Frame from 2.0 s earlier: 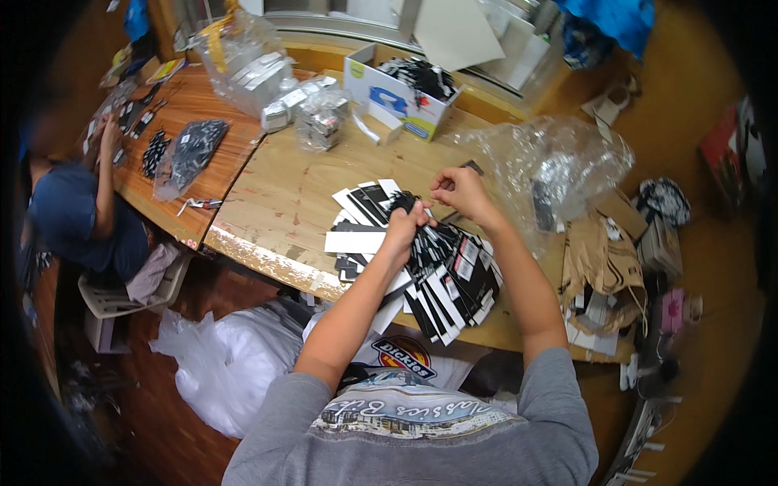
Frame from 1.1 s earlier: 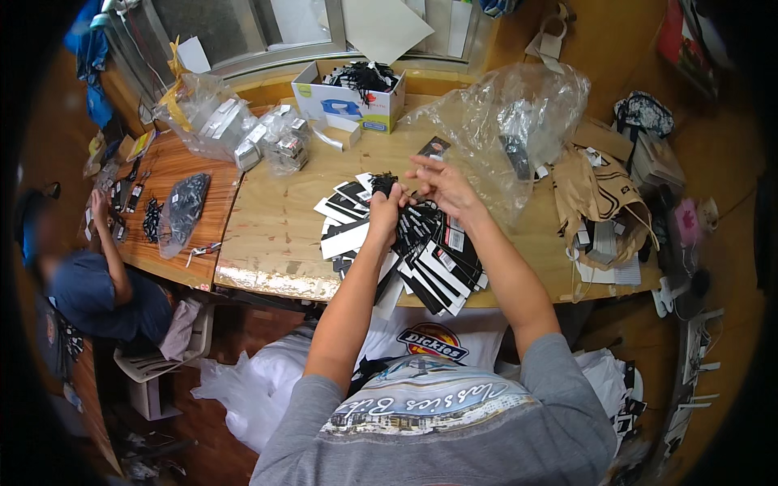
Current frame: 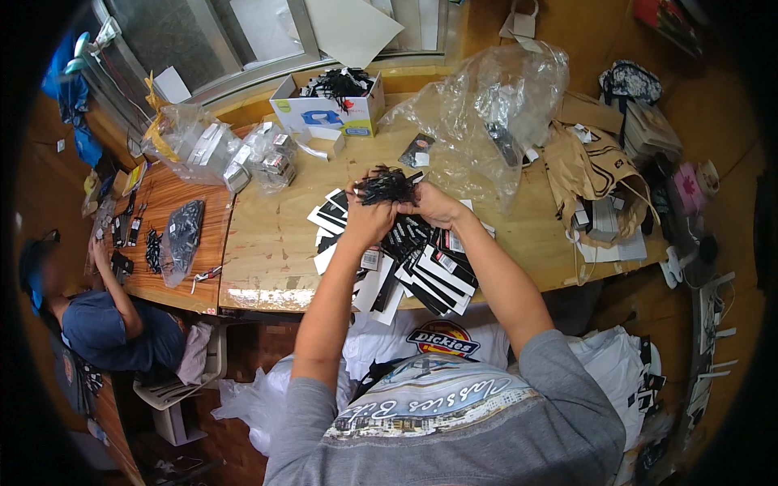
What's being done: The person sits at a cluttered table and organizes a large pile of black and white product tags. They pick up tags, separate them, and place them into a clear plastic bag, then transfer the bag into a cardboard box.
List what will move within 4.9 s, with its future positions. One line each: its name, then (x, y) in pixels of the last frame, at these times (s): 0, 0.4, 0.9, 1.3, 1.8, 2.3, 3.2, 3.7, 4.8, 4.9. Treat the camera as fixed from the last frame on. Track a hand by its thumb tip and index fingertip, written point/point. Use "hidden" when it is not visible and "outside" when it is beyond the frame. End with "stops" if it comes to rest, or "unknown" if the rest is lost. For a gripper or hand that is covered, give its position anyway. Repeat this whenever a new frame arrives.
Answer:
left hand: (394, 205)/(394, 187) (407, 186)/(402, 196) (363, 181)/(374, 200) (357, 215)/(358, 228) (358, 239)/(362, 244) (389, 188)/(397, 170) (411, 205)/(408, 206) (401, 196)/(402, 196) (386, 181)/(388, 172) (387, 182)/(391, 167)
right hand: (396, 209)/(386, 195) (394, 203)/(387, 197) (385, 206)/(381, 205) (396, 199)/(387, 192) (408, 192)/(398, 182) (390, 202)/(391, 198) (404, 165)/(407, 153) (410, 211)/(409, 208) (400, 192)/(401, 176) (404, 192)/(401, 164)

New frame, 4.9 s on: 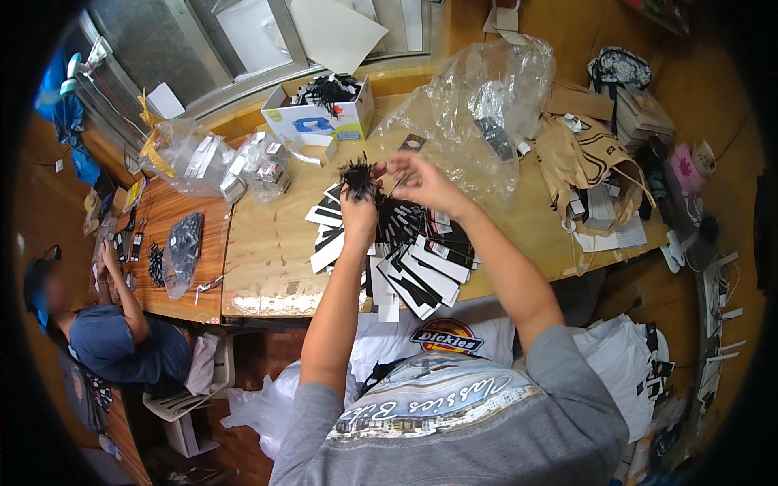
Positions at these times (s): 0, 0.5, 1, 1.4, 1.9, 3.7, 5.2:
bundle of black and white tags with black strings: (396, 238) (426, 232) (627, 230) (660, 122) (520, 69) (490, 105) (498, 401)
large clear plastic bag: (474, 114) (474, 114) (510, 97) (493, 139) (483, 229) (496, 268) (506, 280)
left hand: (376, 184)/(380, 169) (395, 185)/(398, 154) (449, 121)/(472, 109) (515, 71)/(539, 45) (417, 98)/(426, 96) (423, 231)/(438, 210) (441, 238)/(479, 238)
right hand: (393, 192)/(389, 165) (450, 218)/(440, 198) (696, 180)/(685, 168) unknown

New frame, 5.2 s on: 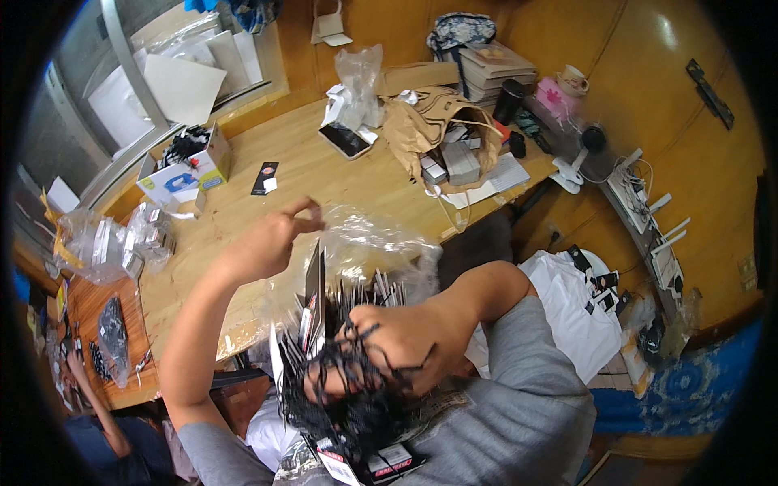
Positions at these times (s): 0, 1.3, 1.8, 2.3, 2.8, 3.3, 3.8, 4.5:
bundle of black and white tags with black strings: (346, 371) (326, 170) (305, 157) (298, 157) (312, 226) (306, 194) (318, 157) (312, 166)
large clear plastic bag: (365, 261) (346, 234) (338, 229) (336, 213) (299, 237) (243, 198) (286, 168) (271, 153)
left hand: (284, 243)/(319, 231) (243, 273)/(257, 262) (326, 257)/(300, 249) (366, 253)/(403, 224) (210, 136)/(228, 123) (89, 121)/(96, 93) (231, 155)/(232, 143) (154, 124)/(159, 107)
right hand: (384, 402)/(334, 390) (330, 95)/(333, 101) (305, 83)/(307, 89) (278, 91)/(284, 97) (304, 192)/(301, 189) (304, 134)/(302, 131) (325, 132)/(319, 129) (328, 114)/(319, 106)

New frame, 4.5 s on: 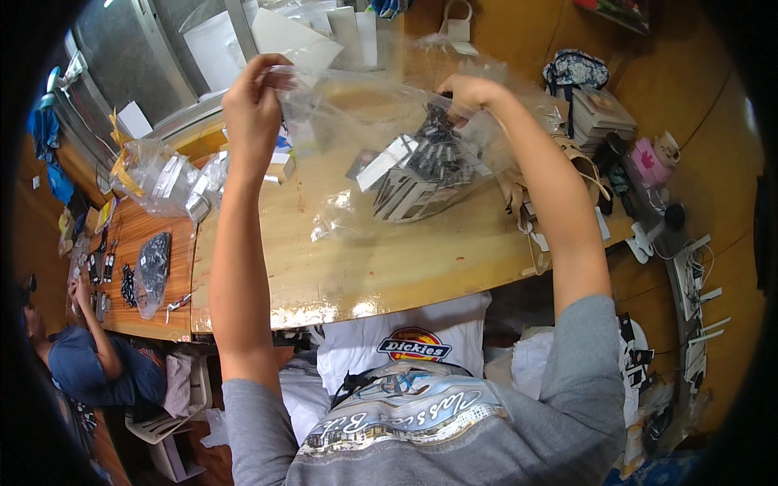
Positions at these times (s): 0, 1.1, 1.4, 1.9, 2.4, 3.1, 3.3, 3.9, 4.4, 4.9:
bundle of black and white tags with black strings: (419, 168) (411, 171) (390, 186) (408, 110) (411, 115) stops
large clear plastic bag: (389, 146) (396, 125) (372, 121) (394, 67) (391, 87) stops
white printed cardboard box: (286, 140) (286, 140) (286, 140) (286, 140) (278, 125) (306, 160) (306, 174) stops
bundle of black tags with white tie: (284, 108) (284, 108) (284, 108) (284, 108) (287, 106) (303, 153) (300, 167) (300, 169) stops
single black tag: (362, 164) (362, 164) (362, 164) (362, 164) (362, 164) (407, 198) (378, 239) (273, 241) hidden hidden
left hand: (274, 79)/(285, 63) (321, 11)/outside (303, 19)/outside (298, 64)/(295, 58) (322, 135)/(314, 117) (308, 199)/(307, 192) (303, 223)/(300, 211) (264, 267)/(260, 259) (131, 156)/(116, 157) (291, 177)/(290, 167)
right hand: (452, 123)/(444, 111) (460, 198)/(478, 150) (432, 148)/(437, 139) (444, 62)/(451, 62) (390, 135)/(384, 130) (402, 239)/(402, 207) (386, 290)/(378, 256) (350, 264)/(347, 240) (374, 276)/(364, 266) (331, 166)/(330, 158)

